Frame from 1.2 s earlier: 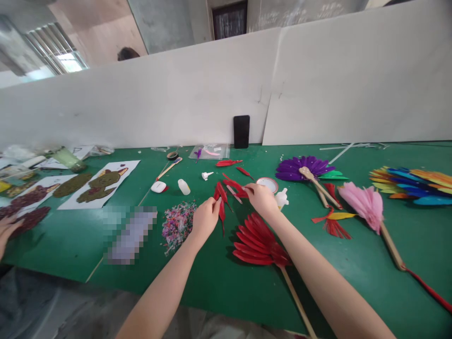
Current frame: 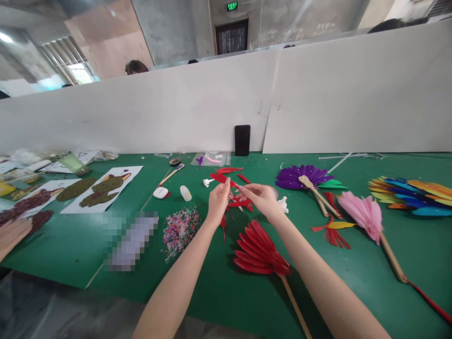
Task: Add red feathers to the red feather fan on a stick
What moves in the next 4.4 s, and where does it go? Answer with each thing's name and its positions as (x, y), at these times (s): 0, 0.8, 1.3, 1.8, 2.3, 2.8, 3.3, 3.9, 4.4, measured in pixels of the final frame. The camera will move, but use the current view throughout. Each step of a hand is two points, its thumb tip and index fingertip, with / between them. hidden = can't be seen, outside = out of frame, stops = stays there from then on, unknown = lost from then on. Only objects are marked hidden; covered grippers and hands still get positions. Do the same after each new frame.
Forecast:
red feather: (220, 178) (220, 177) (222, 177) (240, 190) (218, 181) (222, 190) (225, 186) (221, 185) (218, 185)
red feather: (224, 179) (224, 175) (228, 176) (246, 187) (264, 181) (255, 187) (230, 188) (236, 180) (241, 176)
left hand: (228, 182)/(229, 194) (229, 183)/(226, 197) (231, 185)/(226, 199) (251, 204)/(248, 209) (229, 184)/(227, 190) (232, 193)/(225, 198) (237, 190)/(235, 197) (233, 186)/(228, 198) (231, 184)/(224, 199)
right hand: (240, 187)/(239, 193) (230, 195)/(236, 205) (234, 193)/(238, 206) (236, 189)/(249, 210) (265, 169)/(262, 199) (244, 185)/(252, 204) (233, 199)/(242, 213) (236, 189)/(242, 206) (241, 184)/(246, 202)

